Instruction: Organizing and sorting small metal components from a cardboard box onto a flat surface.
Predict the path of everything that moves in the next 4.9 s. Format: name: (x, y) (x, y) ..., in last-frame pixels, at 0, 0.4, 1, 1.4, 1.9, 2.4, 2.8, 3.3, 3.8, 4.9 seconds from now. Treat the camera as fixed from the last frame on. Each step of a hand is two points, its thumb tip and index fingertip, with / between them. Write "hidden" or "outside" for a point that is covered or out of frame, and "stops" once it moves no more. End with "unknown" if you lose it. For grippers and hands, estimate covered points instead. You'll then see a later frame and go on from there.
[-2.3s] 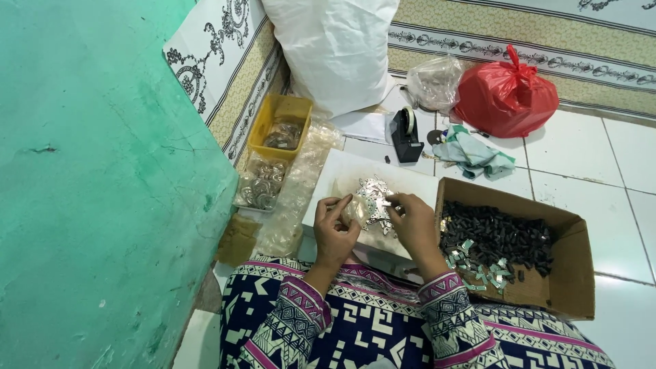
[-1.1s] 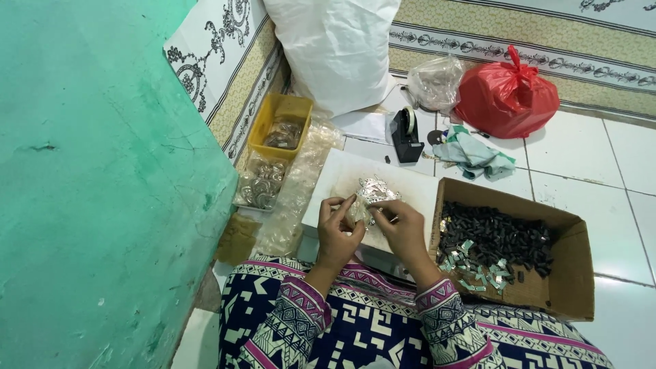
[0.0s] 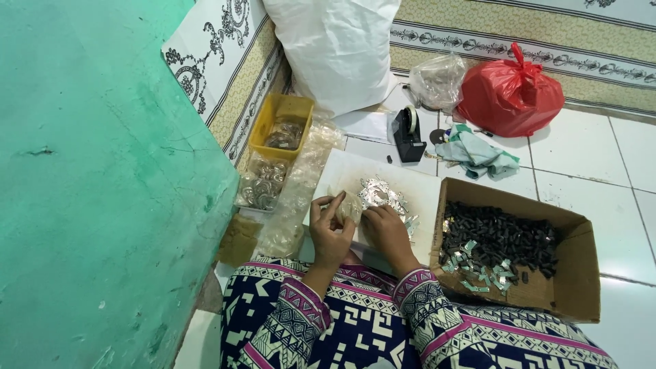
flat silver metal piece: hidden hidden hidden hidden hidden (402, 220) (408, 208) (374, 208) (362, 214) hidden
left hand: (347, 220)/(343, 191) (349, 221)/(344, 192) (361, 220)/(355, 195) (356, 221)/(351, 193) (354, 223)/(350, 192) (354, 224)/(351, 194) (356, 224)/(352, 193) (357, 226)/(354, 195) (358, 227)/(355, 197) (354, 226)/(349, 195)
right hand: (365, 218)/(361, 212) (380, 213)/(377, 204) (364, 219)/(357, 207) (363, 212)/(365, 196) (393, 235)/(405, 212) (400, 227)/(401, 217) (415, 211)/(412, 202) (375, 208)/(377, 195) (370, 221)/(374, 215) (387, 217)/(384, 208)

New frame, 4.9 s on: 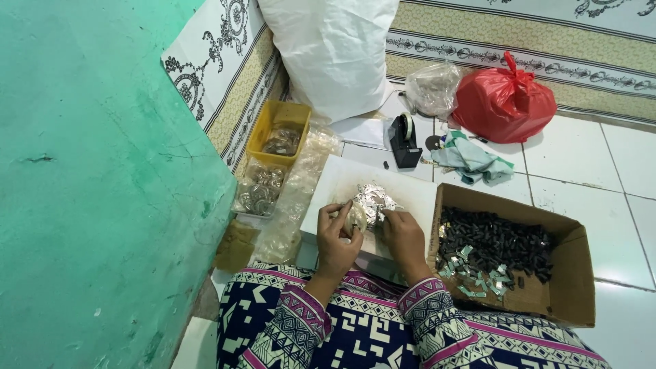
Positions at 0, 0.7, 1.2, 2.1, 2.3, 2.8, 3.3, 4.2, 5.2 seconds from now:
flat silver metal piece: (380, 214) (376, 204) (366, 215) (364, 204) hidden hidden hidden hidden hidden
flat silver metal piece: hidden hidden hidden hidden hidden hidden (386, 223) (400, 202) (358, 215)
right hand: (387, 221)/(383, 212) (382, 208)/(385, 198) (372, 225)/(372, 215) (362, 210)/(364, 205) (356, 216)/(360, 205) (385, 240)/(405, 227) (385, 229)/(388, 220) (406, 207)/(404, 202) (362, 230)/(358, 218)

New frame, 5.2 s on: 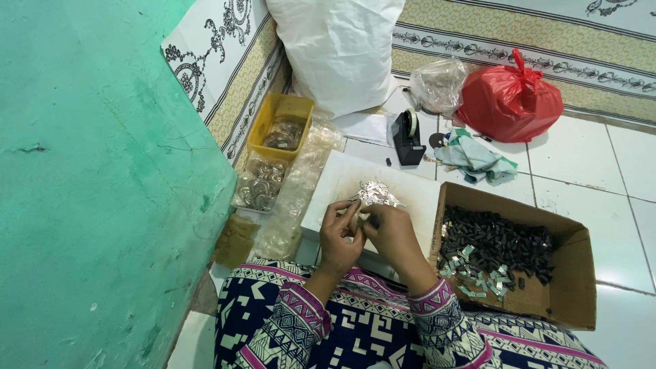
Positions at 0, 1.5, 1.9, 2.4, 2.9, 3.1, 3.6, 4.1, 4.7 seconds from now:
flat silver metal piece: hidden hidden (393, 192) (365, 221) hidden hidden hidden hidden hidden
left hand: (359, 225)/(359, 196) (350, 210)/(327, 181) (351, 211)/(332, 187) (357, 214)/(339, 188) (354, 214)/(336, 188) (360, 215)/(352, 204) (349, 209)/(346, 205) (354, 215)/(352, 210) (355, 216)/(353, 210)
right hand: (365, 226)/(362, 214) (381, 213)/(380, 207) (395, 201)/(396, 191) (368, 231)/(362, 221) (370, 219)/(367, 205) (369, 201)/(373, 186) (373, 217)/(371, 207) (372, 217)/(378, 209) (393, 209)/(394, 200)

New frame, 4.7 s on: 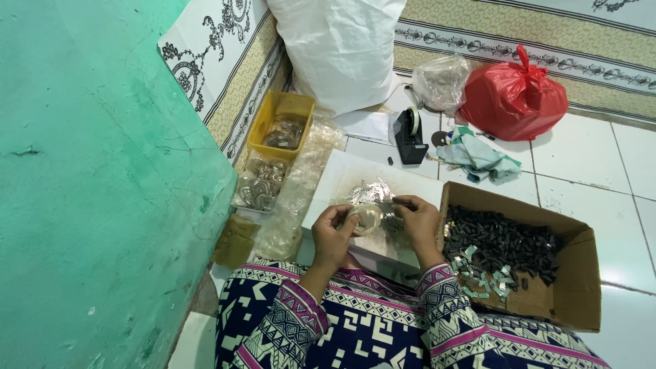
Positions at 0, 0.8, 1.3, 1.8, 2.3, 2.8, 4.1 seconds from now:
small clear plastic bag: (365, 218) (364, 216) (361, 215) (363, 214) (371, 209) (372, 199) (353, 199)
flat silver metal piece: (390, 207) (377, 218) (373, 224) (366, 208) hidden hidden hidden
left hand: (355, 217)/(352, 211) (357, 211)/(354, 208) (352, 208)/(350, 208) (361, 205)/(359, 205) (367, 188)/(366, 190) (362, 189)/(362, 191) (345, 199)/(340, 191)
right hand: (394, 209)/(394, 200) (387, 218)/(381, 207) (385, 225)/(378, 217) (373, 210)/(365, 209) (383, 200)/(373, 194) (374, 167)/(377, 153) (383, 221)/(391, 208)

